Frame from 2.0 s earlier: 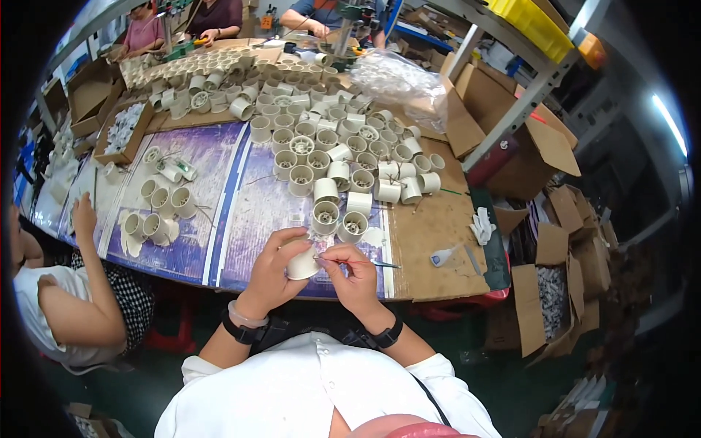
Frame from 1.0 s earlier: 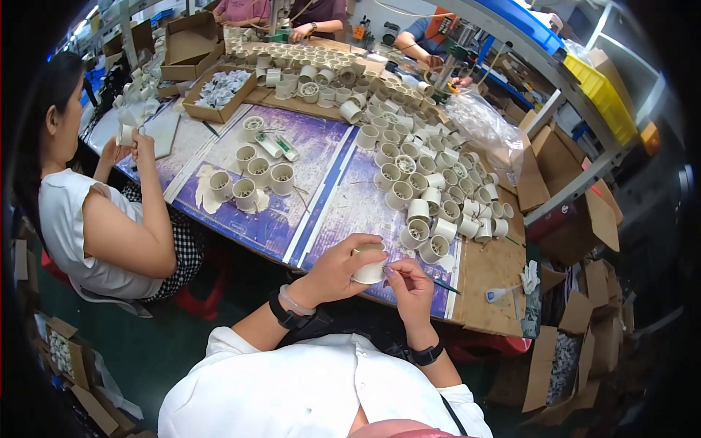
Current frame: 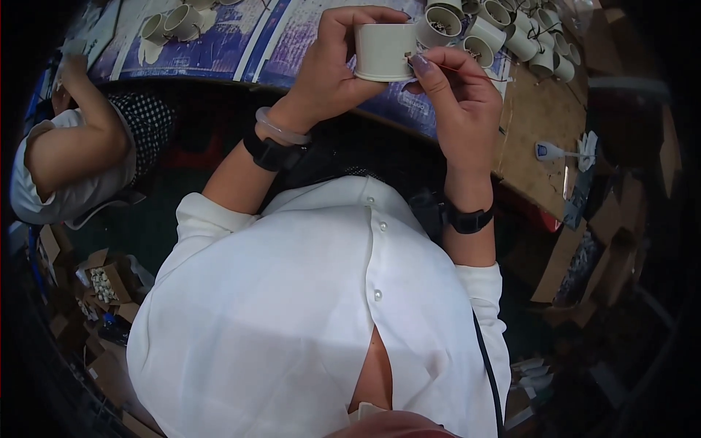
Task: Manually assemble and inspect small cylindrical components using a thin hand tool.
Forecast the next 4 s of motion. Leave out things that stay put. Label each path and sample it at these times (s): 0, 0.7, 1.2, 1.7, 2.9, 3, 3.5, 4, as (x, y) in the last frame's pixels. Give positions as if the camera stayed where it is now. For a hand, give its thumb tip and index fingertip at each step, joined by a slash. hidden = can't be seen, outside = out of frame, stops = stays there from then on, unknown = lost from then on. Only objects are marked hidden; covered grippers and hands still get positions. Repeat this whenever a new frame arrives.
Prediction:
white cylindrical housing with wire lead: (384, 51) (415, 63) (399, 58) (416, 28) (410, 44) (411, 44) (413, 49) (407, 48)
left hand: (401, 85)/(370, 36) (406, 76)/(399, 57) (405, 81)/(395, 44) (415, 51)/(411, 16) (415, 72)/(409, 23) (420, 72)/(408, 20) (437, 70)/(417, 27) (431, 77)/(413, 23)
right hand: (420, 62)/(415, 52) (426, 89)/(431, 81) (423, 84)/(431, 68) (458, 51)/(481, 41) (444, 78)/(442, 74) (440, 82)/(442, 78) (447, 70)/(452, 60) (433, 69)/(437, 63)

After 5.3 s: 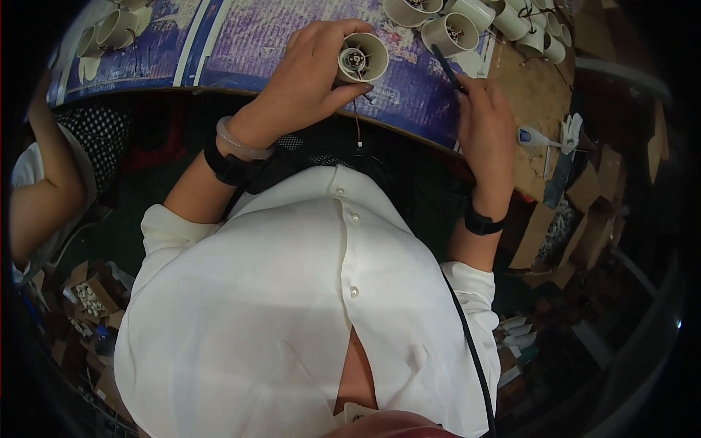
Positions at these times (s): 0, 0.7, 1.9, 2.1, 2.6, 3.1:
black tweezers: (448, 69) (474, 74) (435, 77) (433, 76) (434, 72) (446, 70)
right hand: (464, 95)/(463, 82) (438, 62)/(450, 57) (390, 68)/(399, 64) (388, 68)/(396, 63) (386, 66)/(396, 61) (391, 65)/(402, 60)

